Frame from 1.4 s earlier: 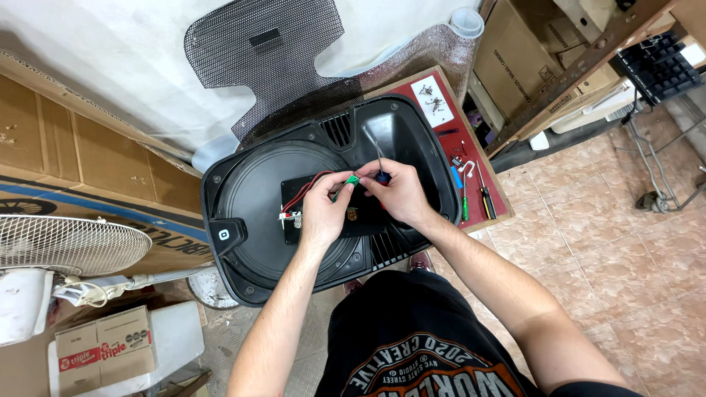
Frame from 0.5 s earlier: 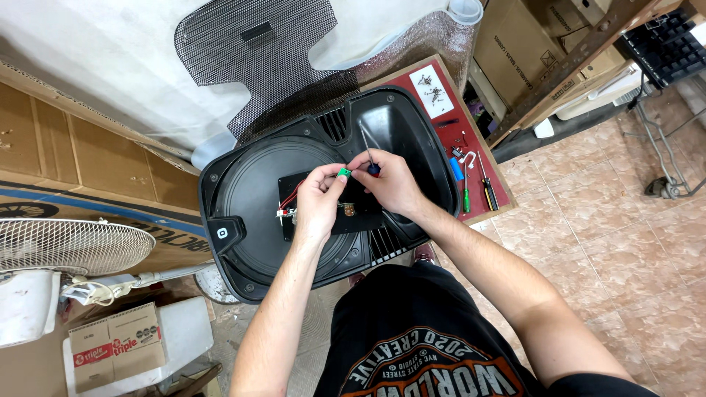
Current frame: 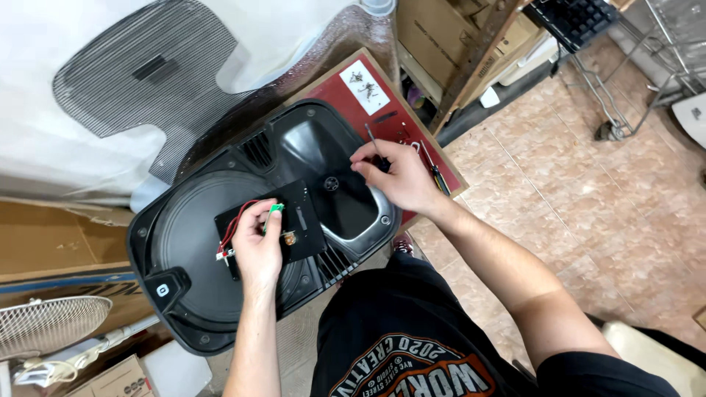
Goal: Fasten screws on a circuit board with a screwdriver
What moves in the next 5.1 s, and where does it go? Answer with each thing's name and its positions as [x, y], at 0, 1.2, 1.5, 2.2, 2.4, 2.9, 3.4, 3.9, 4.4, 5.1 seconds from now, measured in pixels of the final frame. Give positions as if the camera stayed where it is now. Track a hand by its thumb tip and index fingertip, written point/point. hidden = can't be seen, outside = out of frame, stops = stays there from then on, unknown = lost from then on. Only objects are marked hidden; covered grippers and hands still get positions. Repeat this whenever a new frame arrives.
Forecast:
red and blue screwdriver: [381, 159] [385, 119] [384, 120] [387, 97] [350, 150] [302, 194] [303, 192] [301, 191] [301, 193] [314, 188]
left hand: [277, 211]/[273, 199] [272, 223]/[267, 218] [273, 222]/[269, 216] [277, 208]/[274, 201] [275, 204]/[272, 197] [272, 202]/[270, 195] stops
right hand: [358, 164]/[354, 158] [386, 125]/[385, 126] [389, 122]/[389, 126] [371, 104]/[367, 98] [326, 159]/[319, 153] [280, 197]/[277, 195] [280, 198]/[281, 193] [279, 196]/[284, 194] [284, 196]/[284, 192] [304, 194]/[304, 191]

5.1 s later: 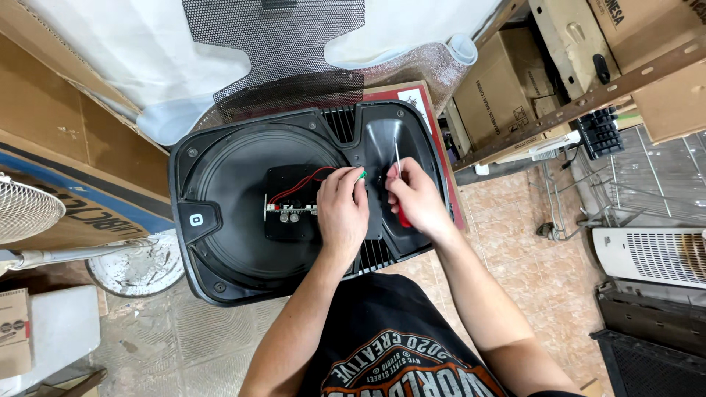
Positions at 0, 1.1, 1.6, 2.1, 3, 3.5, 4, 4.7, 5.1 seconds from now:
red and blue screwdriver: [400, 182] [400, 209] [401, 205] [407, 208] [406, 208] [408, 207] [407, 210] [408, 207] [402, 209]
right hand: [390, 184]/[388, 181] [401, 219]/[393, 206] [403, 214]/[394, 201] [410, 215]/[413, 203] [413, 210]/[409, 202] [413, 211]/[415, 202] [406, 220]/[414, 204] [413, 212]/[410, 204] [400, 219]/[405, 204]

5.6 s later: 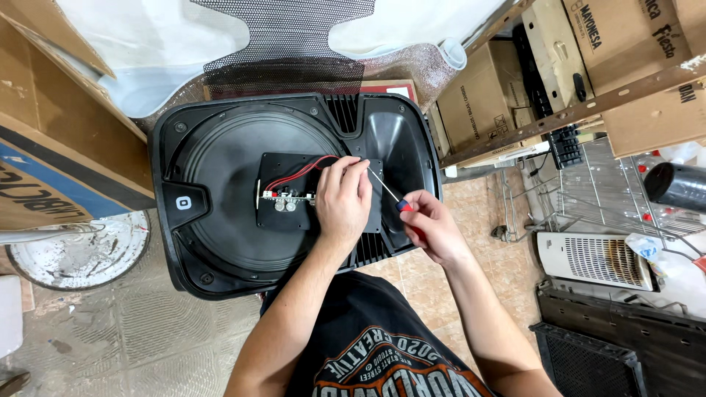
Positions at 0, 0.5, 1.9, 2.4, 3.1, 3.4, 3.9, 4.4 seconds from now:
red and blue screwdriver: [402, 204] [403, 204] [406, 199] [406, 199] [399, 198] [396, 193] [398, 199] [392, 187]
small green circuit board: [363, 173] [364, 174] [359, 172] [358, 173] [343, 176] [338, 171] stops
left hand: [361, 169]/[365, 165] [361, 168]/[367, 163] [362, 170]/[366, 157] [358, 170]/[362, 159] [342, 170]/[347, 165] [337, 167]/[343, 165] [337, 165]/[343, 170] [332, 160]/[338, 160]
right hand: [402, 213]/[402, 205] [416, 201]/[402, 199] [405, 205]/[408, 192] [407, 205]/[410, 194] [398, 203]/[399, 188] [400, 200]/[398, 185] [407, 202]/[397, 203] [396, 196]/[395, 182]

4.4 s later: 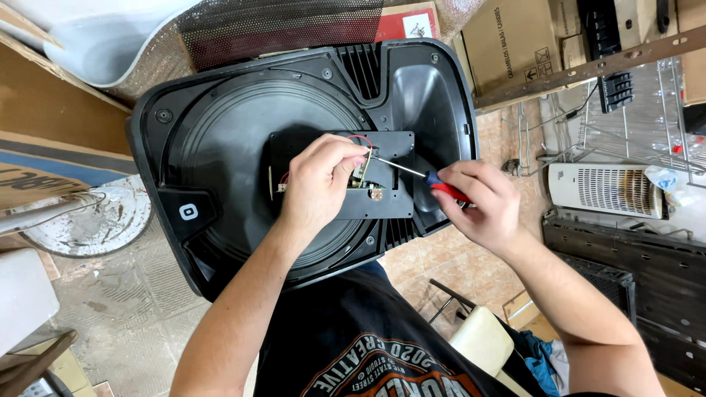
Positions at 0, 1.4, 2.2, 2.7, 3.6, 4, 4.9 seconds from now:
left hand: [360, 153]/[368, 154] [365, 155]/[374, 157] [361, 161]/[363, 161] [360, 166]/[364, 173] [366, 157]/[369, 155] [369, 144]/[373, 145] [362, 141]/[367, 148]

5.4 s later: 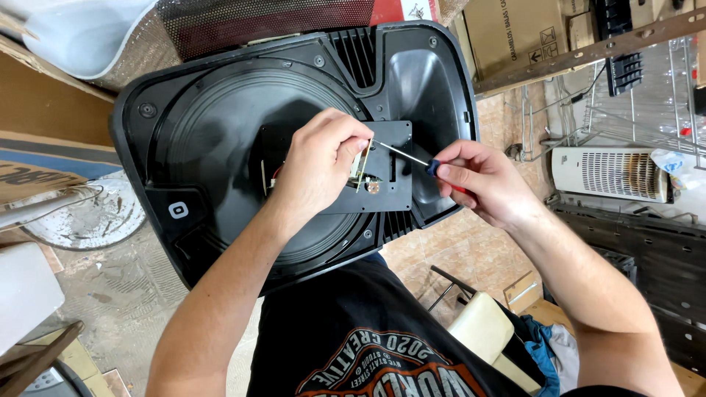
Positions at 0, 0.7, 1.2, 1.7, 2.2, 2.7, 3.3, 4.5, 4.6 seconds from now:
red and blue screwdriver: [434, 168] [408, 140] [420, 207] [421, 206] [420, 207] [421, 213] [423, 216] [456, 156] [441, 155]
small green circuit board: [362, 162] [387, 151] [376, 146] [378, 146] [377, 144] [381, 150] [385, 152] [399, 162] [401, 166]
left hand: [362, 136]/[369, 141] [372, 180]/[374, 159] [356, 165]/[360, 159] [358, 165]/[362, 160] [357, 164]/[362, 158] [360, 170]/[366, 168] [371, 174]/[374, 171] [381, 175]/[381, 174] [386, 179]/[386, 178]
right hand: [439, 168]/[435, 163] [384, 172]/[412, 139] [415, 217]/[421, 197] [419, 214]/[422, 199] [418, 214]/[421, 199] [420, 220]/[422, 201] [432, 224]/[419, 213] [455, 169]/[464, 151] [441, 169]/[451, 148]

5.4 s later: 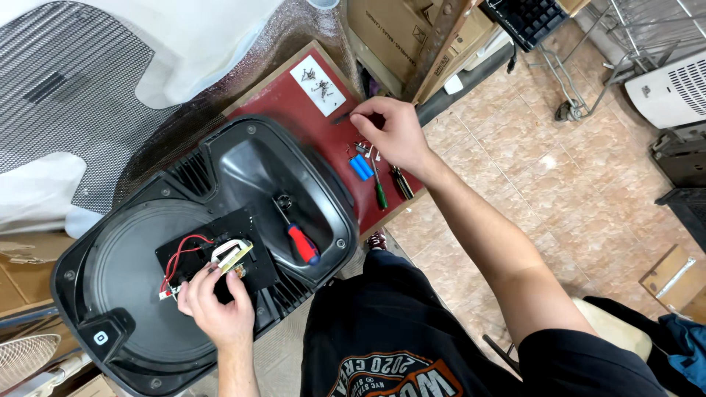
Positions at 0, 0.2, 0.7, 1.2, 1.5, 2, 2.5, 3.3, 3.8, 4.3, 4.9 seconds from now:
small green circuit board: [233, 258] [235, 260] [235, 268] [239, 260] [233, 263] [215, 262] [214, 261] [215, 263] [217, 265] [187, 249] [238, 251]
black amplifier panel with red wires: [216, 262] [216, 262] [216, 262] [216, 262] [216, 262] [216, 261] [216, 259] [223, 253] stops
left hand: [228, 273]/[219, 272] [227, 274]/[220, 273] [225, 277]/[219, 278] [232, 271]/[224, 272] [219, 276]/[219, 273] [203, 280]/[199, 275] [200, 281]/[197, 274] [203, 278]/[198, 275] [207, 279]/[201, 279] [161, 258]/[153, 243] [223, 235]/[227, 228]
right hand: [355, 115]/[354, 119] [346, 112]/[345, 116] [347, 116]/[338, 115] [341, 110]/[341, 105] [317, 106]/[312, 106] [239, 248]/[241, 247] [231, 261]/[231, 248] [251, 262]/[233, 208] [251, 260]/[242, 224] [251, 260]/[244, 232] [254, 257]/[248, 241]

